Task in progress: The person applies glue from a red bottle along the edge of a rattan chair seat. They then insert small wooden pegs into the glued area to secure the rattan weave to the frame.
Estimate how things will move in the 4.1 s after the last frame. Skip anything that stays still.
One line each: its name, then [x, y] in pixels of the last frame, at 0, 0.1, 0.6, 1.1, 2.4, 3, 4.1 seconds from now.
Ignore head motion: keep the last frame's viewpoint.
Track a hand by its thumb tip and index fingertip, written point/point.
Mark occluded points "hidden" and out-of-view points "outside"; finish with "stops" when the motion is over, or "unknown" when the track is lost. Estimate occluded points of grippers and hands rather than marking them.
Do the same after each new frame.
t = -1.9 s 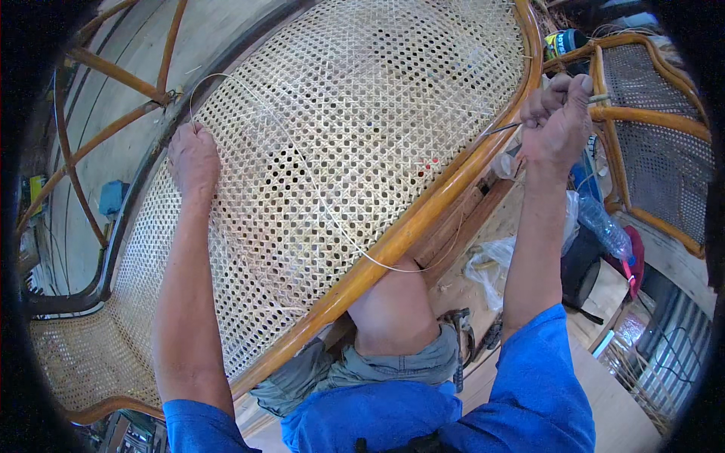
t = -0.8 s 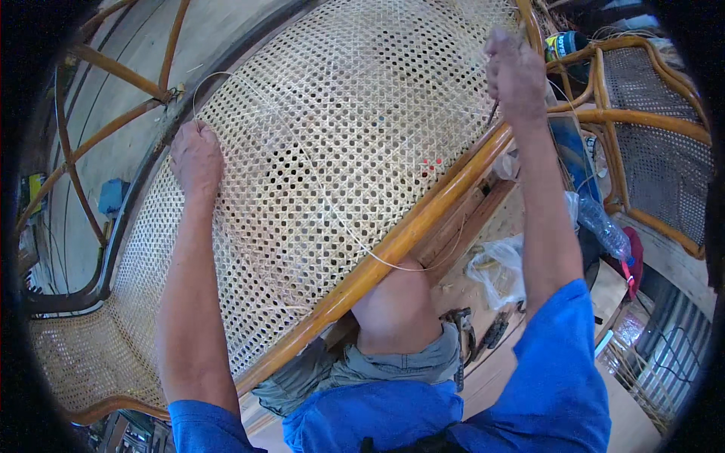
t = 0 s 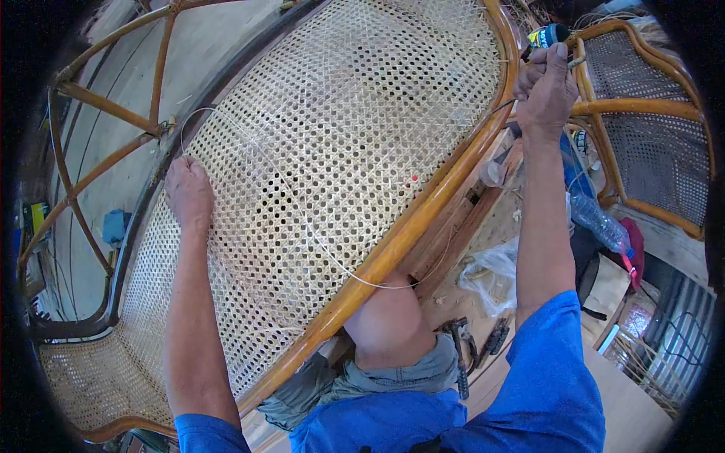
metal awl: [537, 86] [538, 84] [502, 62] [540, 53] [499, 63] [558, 132] [495, 323]
thin rattan strand: [306, 223] [306, 223] [305, 223] [311, 221] [317, 222] [312, 221] [393, 243]
left hand: [192, 164]/[190, 163] [194, 163]/[191, 162] [193, 164]/[190, 162] [195, 163]/[193, 161] [197, 163]/[194, 160] [186, 150]/[197, 154] [168, 347]/[167, 331]
right hand: [564, 48]/[535, 61] [566, 46]/[536, 60] [484, 40]/[475, 56] [545, 14]/[525, 32] [504, 21]/[502, 37] [585, 94]/[557, 120] [535, 294]/[497, 304]

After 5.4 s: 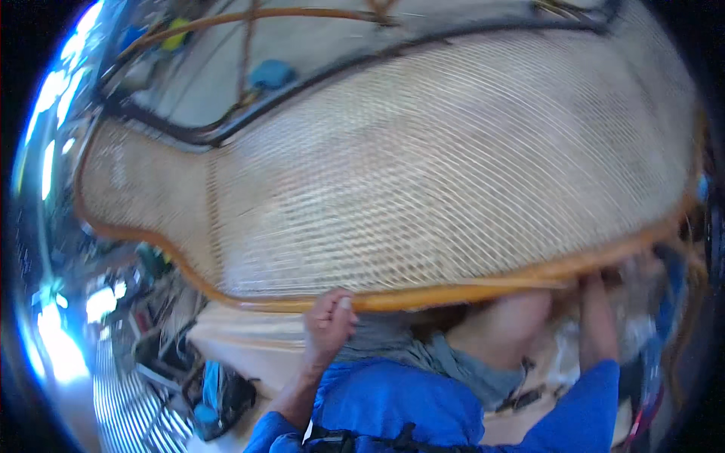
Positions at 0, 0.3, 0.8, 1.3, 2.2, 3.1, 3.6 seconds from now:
red glue bottle: hidden hidden [597, 260] [627, 361] [599, 325] [531, 323] [525, 326]
thin rattan strand: [476, 282] [491, 289] [498, 291] hidden hidden hidden hidden
left hand: [345, 301]/[350, 295] [351, 303]/[353, 296] [360, 304]/[369, 300] [287, 286]/[296, 274] [264, 290]/[275, 279] [347, 241]/[358, 236] [276, 187]/[277, 192]
right hand: [573, 240]/[574, 232] [567, 232]/[569, 224] [598, 263]/[602, 252] [633, 372]/[632, 344] [605, 365]/[609, 308] [510, 363]/[542, 322] [497, 356]/[531, 323]

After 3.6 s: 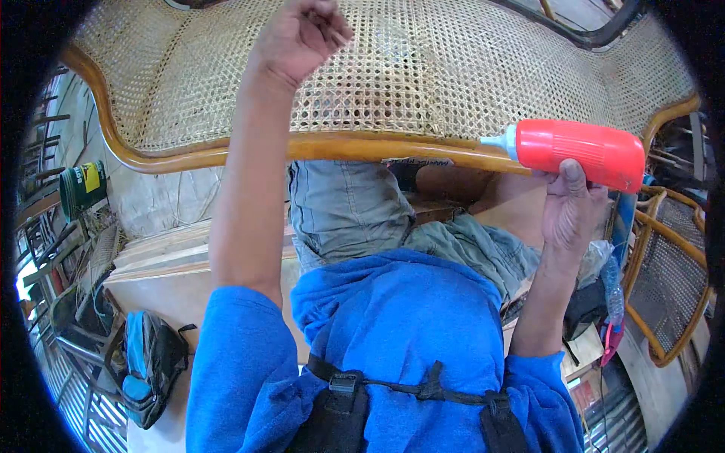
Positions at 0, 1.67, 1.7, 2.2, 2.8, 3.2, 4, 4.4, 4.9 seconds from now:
red glue bottle: [570, 152] [525, 121] [524, 121] [517, 115] [520, 118] [520, 127] [529, 135] stops
thin rattan strand: hidden [484, 158] [484, 158] [260, 146] [339, 207] [228, 196] [224, 200] [227, 204] [227, 206]
left hand: [324, 0]/[326, 4] [83, 177]/[81, 184] [83, 183]/[82, 189] [97, 237]/[104, 236] [389, 218]/[373, 126] [287, 118]/[318, 116] [272, 119]/[293, 116] stops
right hand: [569, 161]/[583, 136] [516, 124]/[527, 110] [516, 123]/[527, 109] [505, 127]/[518, 107] [497, 133]/[515, 111] [494, 137]/[512, 117] [521, 139]/[538, 122] [526, 137]/[538, 121] [527, 135]/[534, 120]

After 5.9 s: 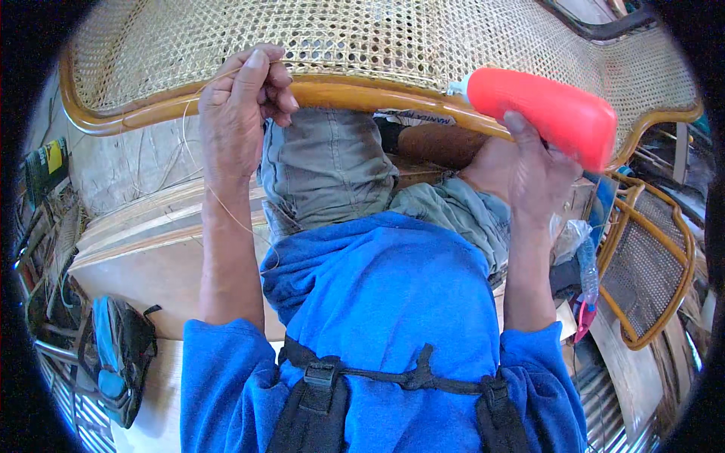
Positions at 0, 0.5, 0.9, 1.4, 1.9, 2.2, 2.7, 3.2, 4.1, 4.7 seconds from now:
red glue bottle: [538, 111] [554, 108] [548, 104] [533, 84] [552, 99] [546, 97] [558, 110] [544, 100] [551, 95] [572, 108]
right hand: [516, 110]/[543, 97] [545, 109]/[562, 93] [538, 105]/[552, 92] [504, 103]/[527, 82] [534, 101]/[554, 85] [527, 100]/[544, 89] [543, 108]/[563, 95] [517, 106]/[537, 87] [524, 101]/[538, 92] [563, 107]/[575, 94]

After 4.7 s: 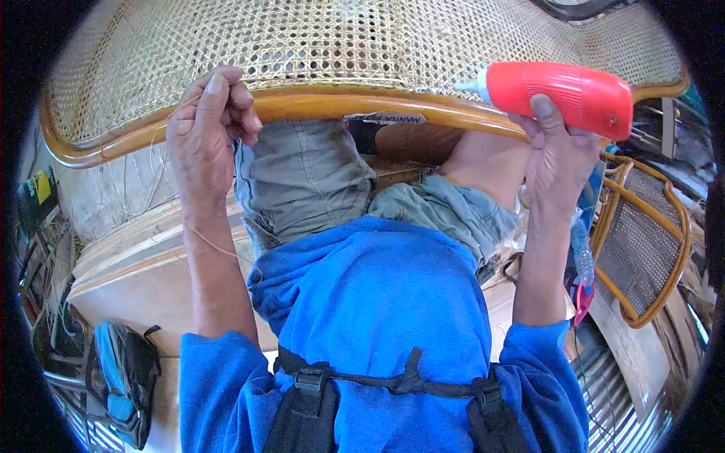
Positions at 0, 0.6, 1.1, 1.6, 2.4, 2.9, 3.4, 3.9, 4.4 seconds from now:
red glue bottle: [551, 96] [552, 110] [535, 99] [537, 100] [547, 101] [542, 106] [535, 103] [550, 114] [542, 110]
thin rattan strand: [164, 185] [166, 188] [165, 188] [165, 186] [166, 189] [167, 191] [167, 191] [177, 209] [188, 226]
right hand: [541, 96]/[554, 81] [548, 118]/[562, 95] [534, 100]/[546, 85] [531, 102]/[547, 85] [530, 103]/[555, 85] [532, 108]/[552, 92] [523, 104]/[538, 92] [543, 116]/[561, 102] [530, 113]/[550, 98]

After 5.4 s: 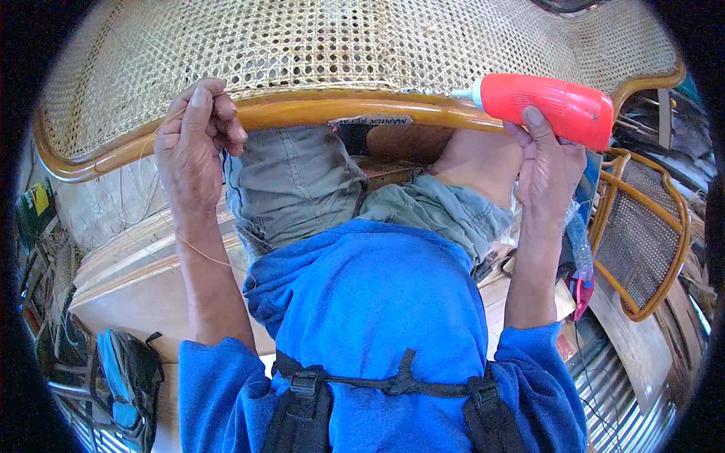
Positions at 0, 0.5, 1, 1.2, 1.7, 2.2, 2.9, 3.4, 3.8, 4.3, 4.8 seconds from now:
red glue bottle: [540, 108] [547, 113] [538, 110] [535, 108] [550, 116] [542, 111] [550, 117] [555, 112] stops
right hand: [531, 109]/[548, 95] [539, 115]/[556, 101] [525, 114]/[543, 98] [516, 114]/[537, 97] [541, 119]/[559, 104] [527, 115]/[546, 97] [540, 119]/[557, 107] [538, 114]/[556, 102] [547, 118]/[565, 106] [535, 115]/[548, 104] [542, 117]/[560, 102]

